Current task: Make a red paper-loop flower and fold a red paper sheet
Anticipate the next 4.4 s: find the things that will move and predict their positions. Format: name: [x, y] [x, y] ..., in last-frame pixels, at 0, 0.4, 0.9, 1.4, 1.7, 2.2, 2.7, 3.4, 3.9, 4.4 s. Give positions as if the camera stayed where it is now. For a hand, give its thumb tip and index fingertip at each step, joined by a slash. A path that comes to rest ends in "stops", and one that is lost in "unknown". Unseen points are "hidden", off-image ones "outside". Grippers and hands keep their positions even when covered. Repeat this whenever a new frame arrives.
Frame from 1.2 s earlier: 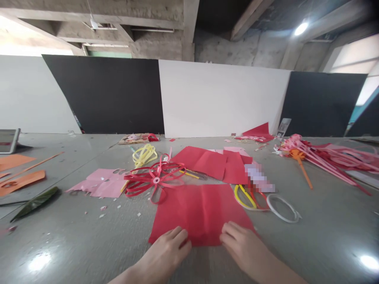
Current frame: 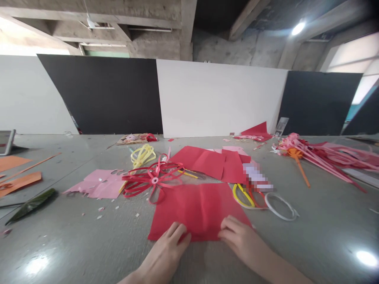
left hand: [181, 245]/[191, 242] [164, 245]/[181, 237] [152, 251]/[167, 239] [154, 238]/[162, 246] [148, 244]/[156, 252] [180, 240]/[191, 233] [195, 237]/[195, 238] [196, 227]/[201, 234] [200, 227]/[206, 235] [201, 230]/[206, 233]
right hand: [224, 234]/[220, 242] [227, 236]/[221, 241] [232, 239]/[222, 238] [232, 236]/[224, 241] [233, 236]/[225, 241] [227, 234]/[225, 240] [214, 232]/[212, 236] [209, 229]/[209, 233] [213, 226]/[209, 232] [213, 227]/[211, 232]

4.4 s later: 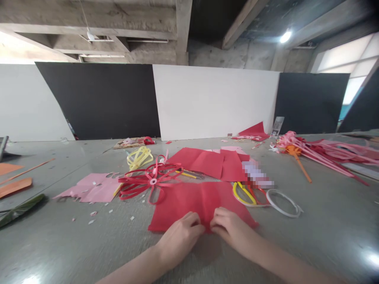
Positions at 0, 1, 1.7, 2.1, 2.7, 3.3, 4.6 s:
left hand: [200, 231]/[206, 234] [199, 237]/[200, 241] [199, 237]/[199, 241] [200, 237]/[200, 242] [198, 236]/[197, 242] [173, 237]/[176, 240] [159, 237]/[169, 236]
right hand: [213, 227]/[211, 233] [237, 231]/[229, 236] [252, 233]/[249, 239] [253, 221]/[252, 233] [214, 234]/[210, 239] [213, 235]/[209, 240] [210, 230]/[205, 238]

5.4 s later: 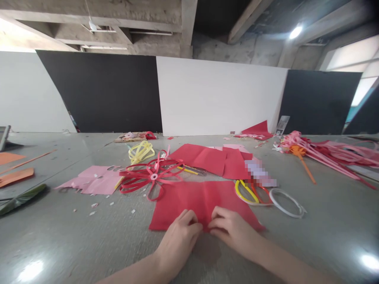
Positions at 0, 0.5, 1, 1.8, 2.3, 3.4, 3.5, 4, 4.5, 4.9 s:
right hand: [212, 230]/[207, 232] [211, 225]/[209, 230] [210, 222]/[208, 227] [213, 224]/[211, 226] [249, 222]/[244, 227] [215, 226]/[215, 233] [215, 226]/[216, 232] [213, 227]/[208, 228] [211, 226]/[206, 226] [209, 223]/[207, 226]

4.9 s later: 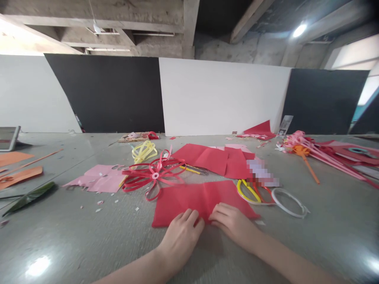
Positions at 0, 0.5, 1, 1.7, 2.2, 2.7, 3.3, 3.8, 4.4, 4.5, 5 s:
red paper sheet: [204, 203] [209, 209] stops
left hand: [196, 227]/[199, 228] [196, 238]/[202, 236] [199, 238]/[204, 235] [201, 232]/[205, 233] [201, 229]/[202, 234] [198, 226]/[201, 233] [202, 229]/[204, 231] [201, 228]/[202, 230] [200, 225]/[202, 230] stops
right hand: [211, 221]/[209, 224] [215, 230]/[213, 236] [215, 229]/[214, 236] [215, 227]/[211, 229] [215, 229]/[211, 231] [215, 227]/[213, 233] [216, 227]/[211, 228] [216, 225]/[211, 226] [217, 228]/[213, 229] [216, 226]/[215, 229] [217, 224]/[212, 224]

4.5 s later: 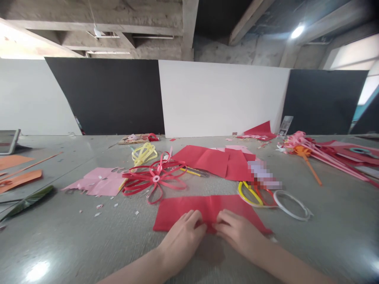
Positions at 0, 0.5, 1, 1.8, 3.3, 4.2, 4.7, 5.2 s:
red paper sheet: [210, 214] [210, 212] [210, 214] [208, 212] [209, 214] [207, 208] [207, 204] [207, 202]
left hand: [202, 231]/[205, 233] [201, 229]/[203, 233] [202, 229]/[202, 233] [199, 226]/[203, 228] [196, 225]/[202, 219] [206, 227]/[202, 203] [205, 213]/[202, 193] [199, 204]/[201, 198]
right hand: [218, 230]/[216, 234] [218, 228]/[214, 228] [219, 227]/[217, 233] [219, 225]/[216, 228] [222, 220]/[215, 220] [219, 225]/[213, 200] [214, 210]/[212, 192] [217, 202]/[216, 203]

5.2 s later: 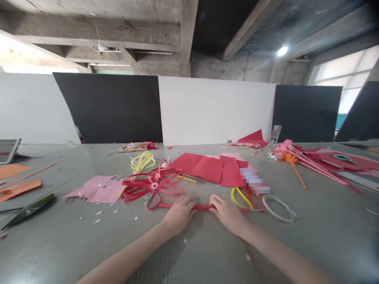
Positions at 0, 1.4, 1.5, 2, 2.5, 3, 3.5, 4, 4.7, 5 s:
red paper sheet: [203, 207] [204, 210] [210, 202] [206, 217] [201, 220] [202, 217] [218, 203] [220, 201] [218, 206] [221, 204]
red paper-loop flower: [152, 185] [152, 185] [152, 185] [152, 185] [152, 185] [152, 185] [153, 185] [156, 186] [163, 187] [169, 189]
left hand: [195, 209]/[197, 204] [192, 199]/[192, 194] [192, 192]/[187, 188] [207, 206]/[208, 209] [203, 204]/[198, 206] [205, 207]/[202, 207] [172, 188]/[172, 187] [157, 175]/[156, 174] [165, 178]/[163, 179] [171, 183]/[168, 182]
right hand: [212, 207]/[211, 208] [217, 218]/[210, 217] [219, 214]/[218, 227] [213, 223]/[212, 245] [202, 251]/[201, 248] [206, 234]/[201, 237] [223, 214]/[221, 223] [228, 210]/[226, 213] [233, 212]/[230, 217] [236, 211]/[233, 214]

